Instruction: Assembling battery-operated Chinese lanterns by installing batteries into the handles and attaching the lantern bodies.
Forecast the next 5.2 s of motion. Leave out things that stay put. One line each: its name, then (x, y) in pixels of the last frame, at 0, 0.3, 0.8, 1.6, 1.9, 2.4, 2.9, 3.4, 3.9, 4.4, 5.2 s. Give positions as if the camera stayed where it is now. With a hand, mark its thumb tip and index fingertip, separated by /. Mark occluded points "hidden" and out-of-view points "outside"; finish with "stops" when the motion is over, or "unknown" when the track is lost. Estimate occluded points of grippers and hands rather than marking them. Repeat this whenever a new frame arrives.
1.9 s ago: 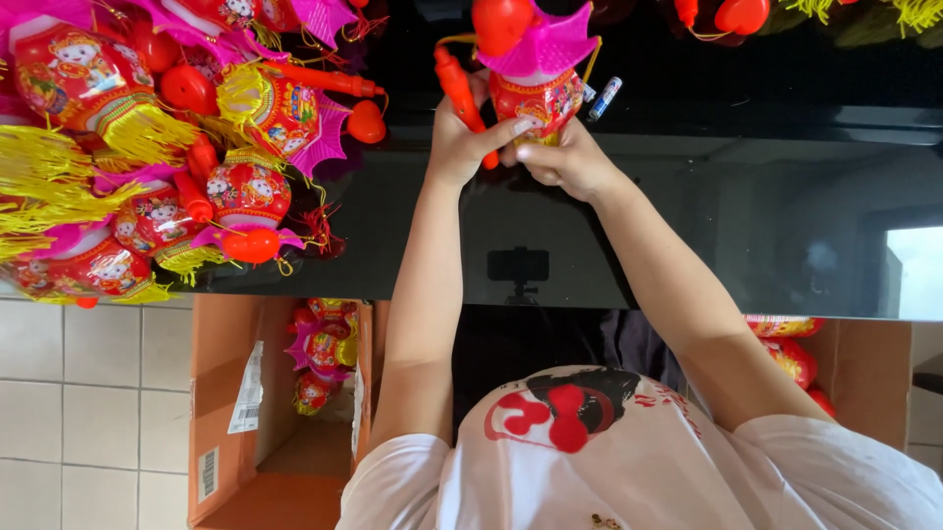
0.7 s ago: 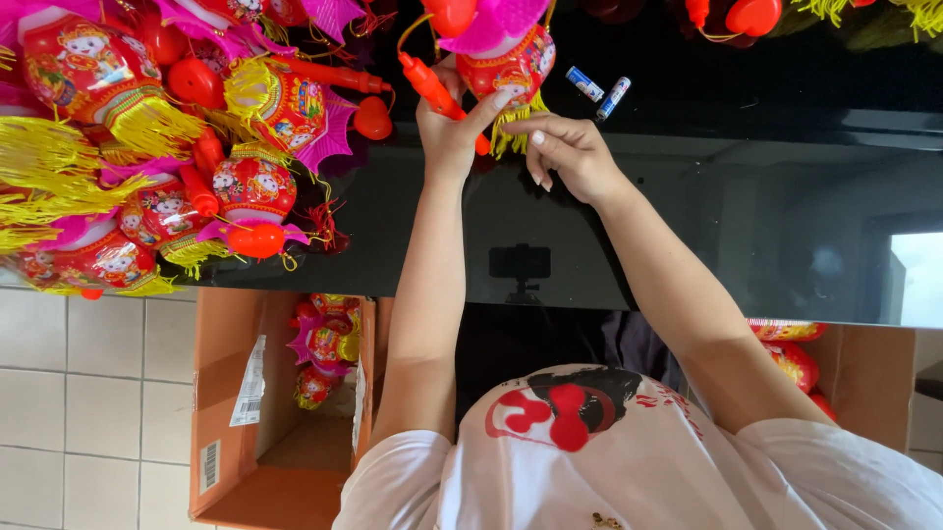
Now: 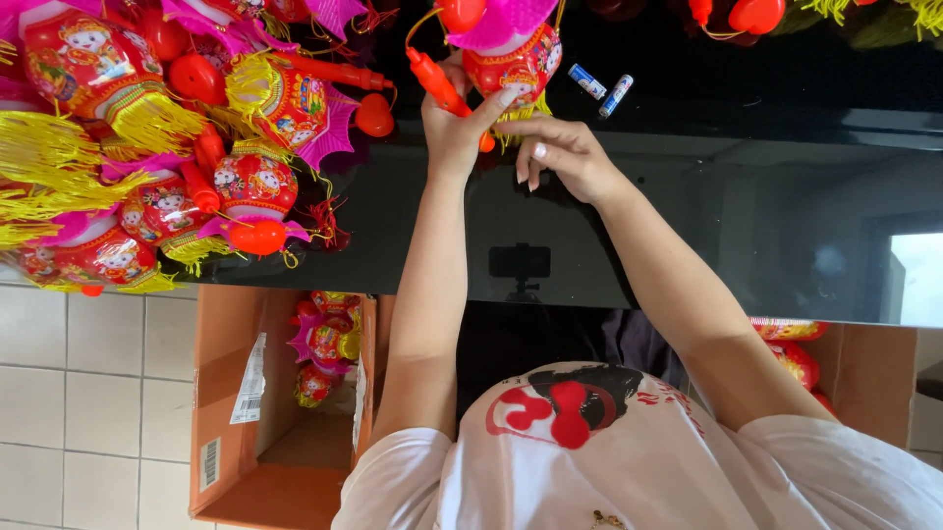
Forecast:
small red lantern with pink roof and yellow tassel: (510, 53) (484, 54) (515, 102) (555, 138) (613, 231) (550, 200) (507, 158) (515, 159) (508, 152) (504, 149) (481, 128)
red plastic lantern handle: (446, 96) (430, 101) (450, 111) (582, 151) (698, 81) (685, 91) (595, 140) (602, 142) (590, 138) (600, 140) (576, 150)
left hand: (511, 92)/(466, 97) (468, 92)/(442, 88) (491, 132)/(486, 83) (579, 200)/(514, 169) (481, 211)/(414, 139) (537, 240)/(556, 167) (499, 201)/(508, 139) (524, 205)/(508, 157) (515, 196)/(499, 139) (510, 206)/(492, 158) (431, 139)/(504, 114)
right hand: (530, 148)/(499, 129) (540, 157)/(527, 186) (526, 155)/(529, 160) (573, 165)/(574, 131) (702, 117)/(670, 65) (711, 51)/(666, 14) (621, 115)/(565, 101) (616, 142)/(584, 143) (598, 136)/(567, 135) (606, 146)/(574, 137) (587, 128)/(549, 154)

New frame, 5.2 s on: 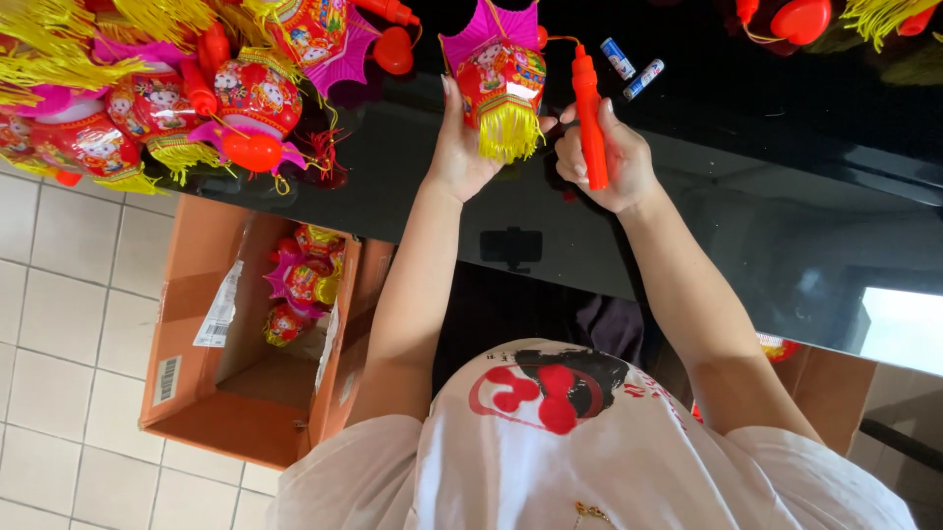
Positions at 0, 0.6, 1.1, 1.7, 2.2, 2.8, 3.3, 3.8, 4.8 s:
small red lantern with pink roof and yellow tassel: (500, 79) (536, 151) (542, 223) (511, 132) (482, 119) (488, 12) stops
red plastic lantern handle: (591, 124) (609, 130) (590, 160) (589, 132) (592, 128) (615, 100) (624, 69) (618, 83) (614, 81)
left hand: (446, 81)/(525, 73) (544, 186)/(534, 92) (525, 233)/(532, 185) (530, 160)/(485, 135) (488, 146)/(393, 97) (631, 72)/(645, 53) (596, 49)/(606, 29) (582, 69)/(594, 51) (579, 53)/(590, 40)
right hand: (606, 102)/(563, 122) (599, 163)/(599, 113) (579, 179)/(578, 150) (582, 141)/(567, 134) (603, 106)/(572, 131) (622, 95)/(599, 113) (639, 88)/(645, 64) (635, 97)/(644, 73) (641, 101)/(630, 89)

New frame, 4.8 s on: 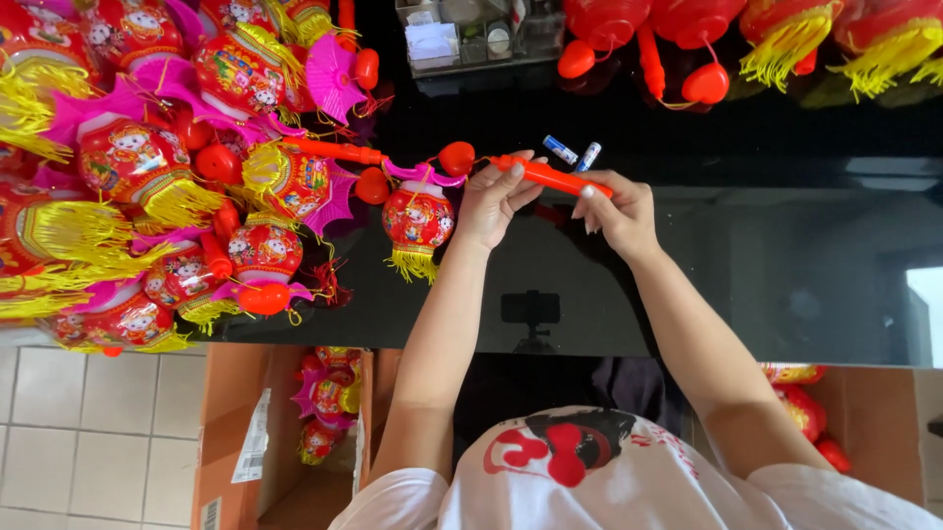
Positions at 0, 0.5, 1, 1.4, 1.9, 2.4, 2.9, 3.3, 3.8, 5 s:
red plastic lantern handle: (557, 178) (553, 177) (545, 180) (566, 158) (491, 179) (514, 187) (523, 191) (520, 185) (529, 185) (535, 179)
blue and white AA battery: (560, 149) (560, 149) (560, 149) (560, 149) (560, 149) (559, 155) (548, 180) hidden hidden hidden
left hand: (522, 164)/(529, 150) (518, 159)/(526, 144) (509, 158)/(519, 145) (493, 146)/(510, 151) (480, 152)/(488, 155) (503, 165)/(509, 172) (514, 169)/(515, 176) (510, 166)/(510, 174) (516, 166)/(521, 175) (514, 152)/(520, 136)
right hand: (584, 189)/(572, 181) (579, 192)/(568, 177) (571, 198)/(565, 166) (575, 181)/(582, 157) (569, 165)/(576, 150) (562, 160)/(557, 149) (546, 180)/(560, 169) (587, 133)/(608, 114) (576, 152)/(584, 128) (532, 190)/(539, 166)

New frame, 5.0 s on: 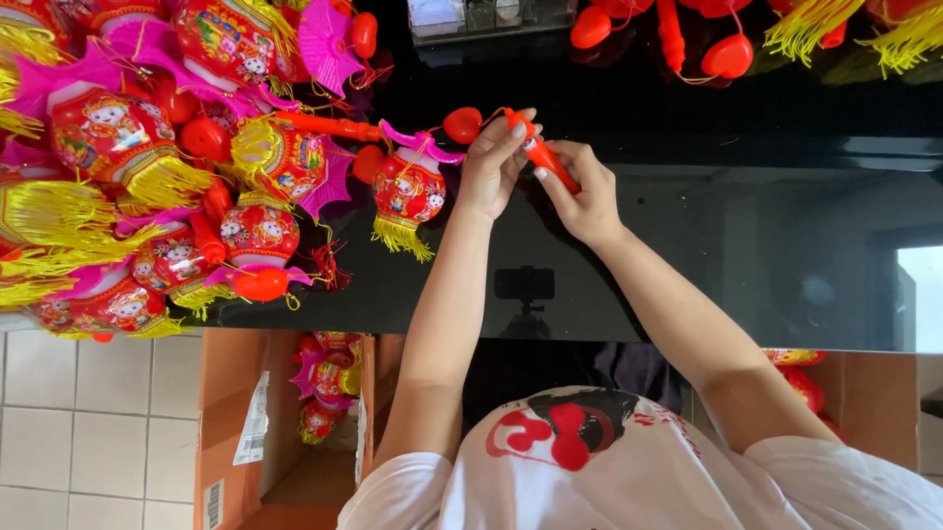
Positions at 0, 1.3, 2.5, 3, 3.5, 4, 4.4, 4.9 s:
red plastic lantern handle: (545, 158) (549, 164) (547, 153) (555, 168) (563, 181) stops
left hand: (523, 128)/(529, 111) (532, 130)/(537, 105) (545, 138)/(540, 110) (544, 143)/(541, 117) (549, 151)/(551, 127) (551, 153)/(561, 130) (553, 148)/(561, 136) (554, 136)/(559, 138)
right hand: (542, 170)/(550, 144) (564, 154)/(552, 143) (545, 172)/(554, 157) (557, 159)/(542, 169) (565, 156)/(546, 182) (568, 151)/(547, 176) (567, 153)/(545, 174) (566, 151)/(543, 167)

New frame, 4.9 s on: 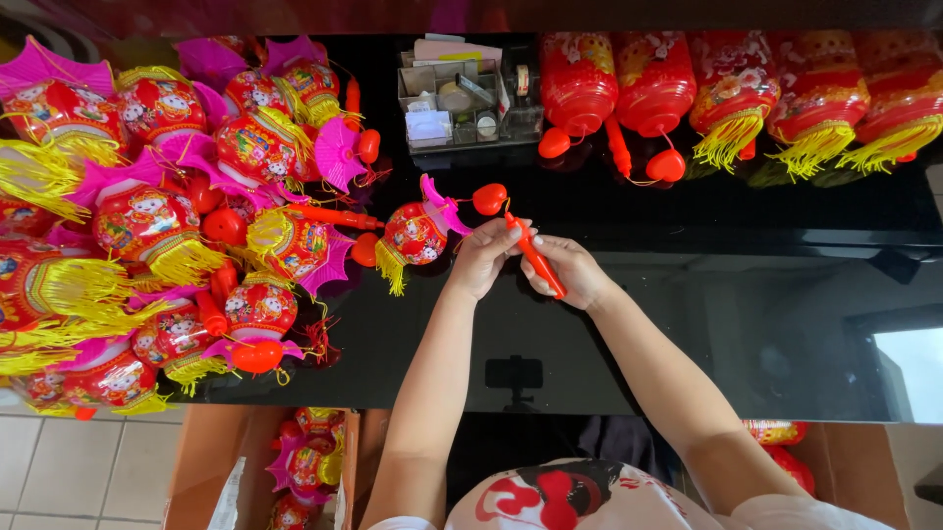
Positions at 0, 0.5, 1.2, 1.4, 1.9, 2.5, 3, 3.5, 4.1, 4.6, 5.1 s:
red plastic lantern handle: (536, 259) (539, 259) (539, 257) (539, 257) (538, 256) (538, 255) (538, 255) (540, 258) (535, 227) (532, 226) (550, 229)
left hand: (524, 226)/(528, 228) (525, 228)/(530, 226) (525, 230)/(526, 232) (524, 227)/(526, 227) (522, 229)/(528, 220) (527, 230)/(534, 219) (528, 235)/(532, 223) (529, 240)/(534, 224) (505, 219)/(509, 203) (497, 217)/(504, 201) (523, 238)/(532, 213)
right hand: (535, 238)/(517, 251) (534, 240)/(526, 257) (535, 236)/(528, 259) (534, 236)/(524, 255) (538, 236)/(520, 246) (536, 239)/(518, 247) (537, 241)/(519, 252) (536, 242)/(523, 258) (547, 236)/(545, 225) (549, 235)/(554, 225) (572, 230)/(568, 236)

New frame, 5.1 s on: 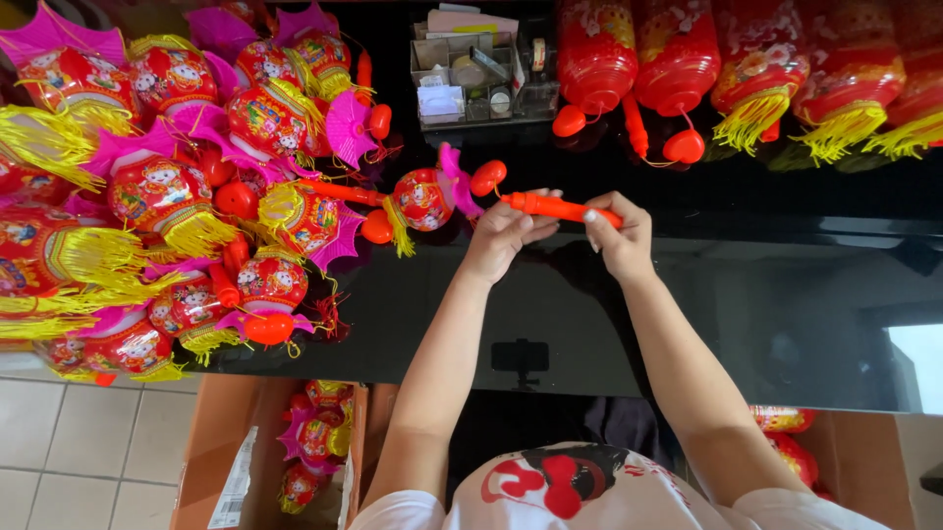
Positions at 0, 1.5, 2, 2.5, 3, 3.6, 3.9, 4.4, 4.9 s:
small red lantern with pink roof and yellow tassel: (423, 199) (467, 258) (455, 254) stops
red plastic lantern handle: (563, 209) (529, 197) (556, 194) (563, 199) (565, 207) (569, 210) (575, 210) (566, 208) (560, 207)
left hand: (535, 217)/(545, 192) (453, 247)/(401, 232) (571, 208)/(546, 176) (527, 194)/(540, 181) (519, 190)/(543, 191) (522, 193)/(546, 191) (527, 196)/(550, 190) (520, 193)/(540, 188) (512, 188)/(534, 185)
right hand: (585, 210)/(581, 217) (557, 208)/(533, 219) (587, 197)/(579, 197) (602, 188)/(593, 180) (585, 206)/(599, 178) (574, 217)/(604, 186) (601, 211)/(609, 193) (584, 209)/(589, 196) (574, 217)/(587, 216)

